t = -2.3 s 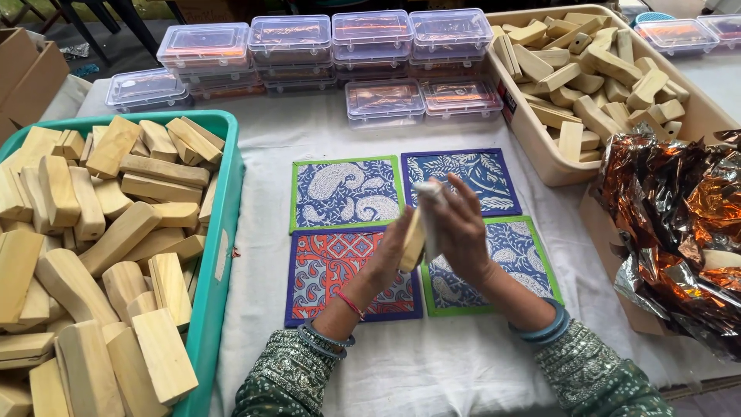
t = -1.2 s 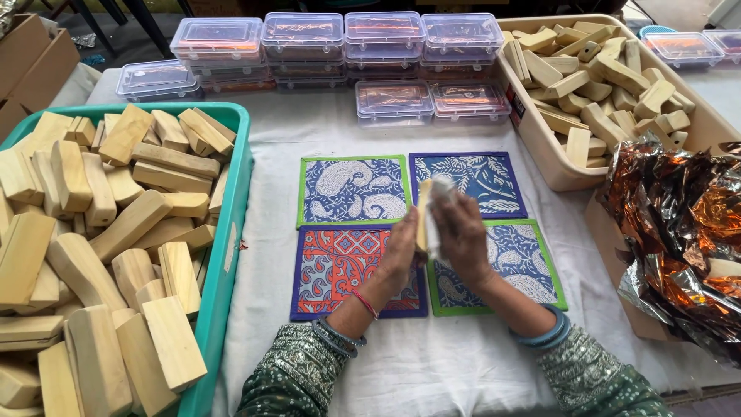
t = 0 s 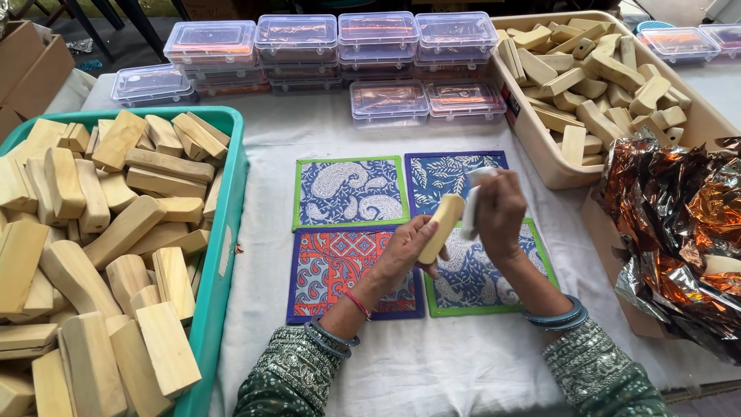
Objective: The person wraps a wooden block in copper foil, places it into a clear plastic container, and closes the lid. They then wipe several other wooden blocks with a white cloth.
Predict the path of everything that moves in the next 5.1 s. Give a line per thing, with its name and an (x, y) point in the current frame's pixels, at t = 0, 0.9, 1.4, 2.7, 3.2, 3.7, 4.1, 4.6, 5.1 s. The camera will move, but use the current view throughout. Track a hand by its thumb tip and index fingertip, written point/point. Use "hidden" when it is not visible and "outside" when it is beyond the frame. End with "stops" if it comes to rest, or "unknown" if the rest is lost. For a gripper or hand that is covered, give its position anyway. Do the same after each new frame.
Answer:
curved pale wooden block: (440, 228) (439, 245) (447, 232) (406, 225) (422, 226) (383, 215) (414, 201) (413, 200) (411, 215)
small white cloth: (475, 197) (451, 213) (462, 211) (420, 218) (437, 200) (405, 230) (460, 204) (437, 208) (426, 200)
left hand: (432, 221)/(443, 225) (427, 222)/(445, 247) (448, 235)/(452, 227) (387, 203)/(420, 213) (416, 217)/(422, 238) (373, 194)/(382, 195) (399, 204)/(390, 192) (420, 222)/(419, 223) (420, 221)/(411, 211)
right hand: (484, 182)/(477, 190) (452, 205)/(453, 181) (477, 188)/(466, 197) (419, 236)/(411, 222) (433, 216)/(424, 204) (396, 255)/(400, 217) (442, 208)/(440, 193) (426, 229)/(419, 203) (429, 224)/(422, 202)

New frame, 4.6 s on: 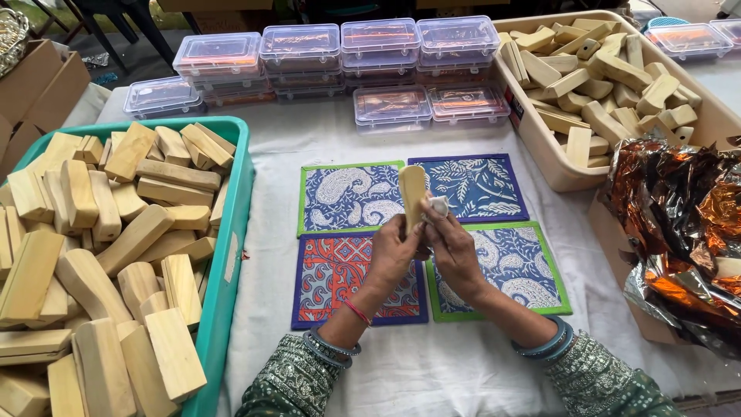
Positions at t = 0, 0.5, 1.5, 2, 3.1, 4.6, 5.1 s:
curved pale wooden block: (413, 200) (412, 216) (387, 215) (404, 239) (371, 219) (440, 199) (407, 210)
small white cloth: (438, 208) (426, 200) (412, 227) (408, 208) (403, 244) (458, 215) (433, 225)
left hand: (421, 223)/(421, 224) (421, 222)/(412, 212) (374, 198)/(392, 194) (393, 207)/(413, 212) (351, 202)/(352, 191) (430, 231)/(430, 219) (401, 209)/(405, 200)
right hand: (428, 229)/(420, 204) (430, 224)/(422, 203) (404, 252)/(400, 224) (412, 240)/(402, 215) (386, 273)/(389, 230) (431, 221)/(443, 200) (419, 240)/(419, 211)

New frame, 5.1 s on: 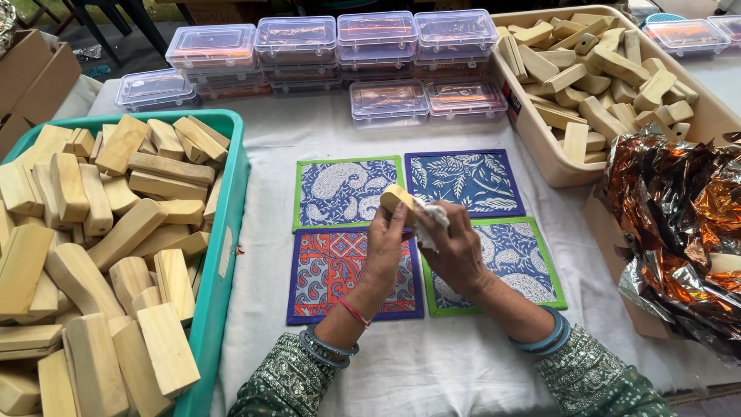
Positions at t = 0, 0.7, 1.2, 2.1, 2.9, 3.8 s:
curved pale wooden block: (405, 207) (395, 223) (350, 211) (343, 228) stops
curved pale wooden block: (126, 235) (126, 235) (126, 235) (126, 235) hidden (149, 75)
small white cloth: (432, 224) (397, 218) (437, 196) (436, 200) (425, 216) (423, 219)
left hand: (399, 206)/(404, 197) (376, 203)/(398, 201) (354, 196)/(344, 185) (336, 195)/(322, 183) (171, 195)/(165, 183) (168, 76)/(149, 39)
right hand: (417, 238)/(417, 209) (414, 243)/(391, 228) (449, 206)/(438, 191) (446, 208)/(438, 194) (432, 224)/(425, 211) (431, 228)/(422, 213)

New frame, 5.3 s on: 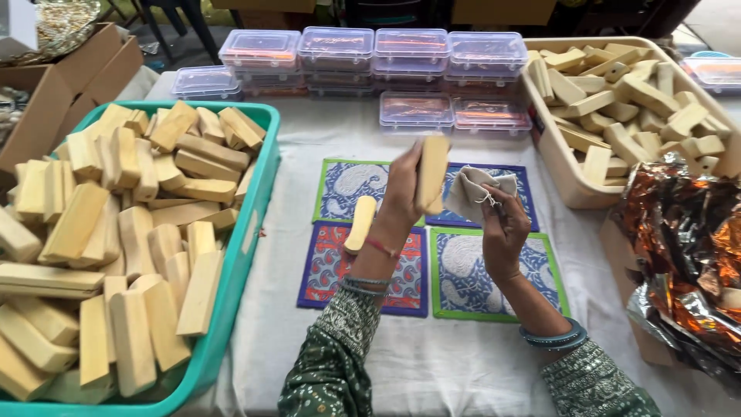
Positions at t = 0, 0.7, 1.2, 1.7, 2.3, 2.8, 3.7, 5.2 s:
curved pale wooden block: (432, 174) (444, 222) (437, 188) (433, 188) (459, 225) (465, 224) (462, 210) (455, 213)
small white cloth: (477, 192) (463, 190) (462, 209) (440, 207) (484, 191) (493, 192) (490, 187) (483, 188)
left hand: (415, 136)/(438, 138) (442, 183)/(462, 183) (416, 169)/(435, 157) (416, 174)/(434, 174) (451, 197)/(465, 197) (443, 196)/(481, 199) (444, 189)/(469, 195) (450, 192)/(466, 203)
right hand: (484, 202)/(481, 190) (455, 214)/(446, 190) (437, 228)/(446, 201) (440, 231)/(431, 214) (465, 199)/(469, 181) (478, 194)/(479, 181) (480, 192)/(472, 176) (473, 194)/(468, 176)

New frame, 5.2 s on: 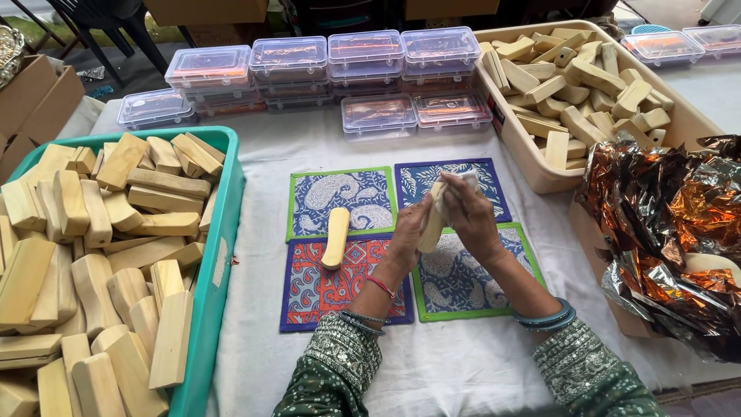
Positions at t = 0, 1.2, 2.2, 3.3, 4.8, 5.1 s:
curved pale wooden block: (432, 218) (452, 189) (438, 186) (446, 215) (446, 196) (431, 205)
small white cloth: (457, 188) (502, 177) (452, 189) hidden (468, 183) (440, 196)
left hand: (425, 195)/(442, 205) (449, 207)/(443, 186) (426, 198)/(430, 186) (424, 185)/(424, 175) (444, 206)/(440, 195) (438, 208)/(438, 205)
right hand: (448, 195)/(441, 177) (489, 180)/(487, 166) (449, 207)/(431, 193) (455, 198)/(442, 205) (461, 191)/(457, 169) (434, 209)/(420, 194)

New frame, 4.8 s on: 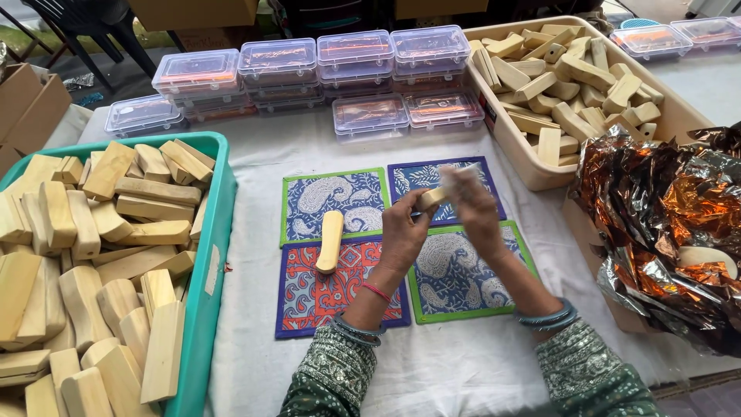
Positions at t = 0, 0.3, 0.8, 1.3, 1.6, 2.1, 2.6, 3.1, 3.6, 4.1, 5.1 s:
curved pale wooden block: (438, 196) (423, 205) (428, 195) (430, 194) (405, 190) (407, 196) (426, 224) (410, 196) (436, 193) (454, 178) (406, 196)
small white cloth: (459, 183) (431, 197) (454, 188) (458, 190) (437, 207) (425, 218) (445, 192) (428, 207) (477, 186) (464, 194) (456, 185)
left hand: (436, 206)/(432, 196) (430, 208)/(430, 205) (437, 199)/(423, 192) (439, 200)/(429, 193) (391, 177)/(391, 166) (391, 181)/(411, 181) (414, 195)/(434, 220) (398, 183)/(410, 185) (403, 183)/(407, 182) (454, 214)/(443, 209) (390, 185)/(413, 182)
right hand: (452, 191)/(447, 169) (425, 210)/(410, 195) (456, 194)/(451, 176) (449, 192)/(438, 182) (429, 205)/(418, 192) (411, 228)/(408, 204) (431, 205)/(418, 193) (421, 218)/(425, 185) (457, 190)/(455, 181) (460, 187)/(464, 172) (461, 186)/(464, 167)

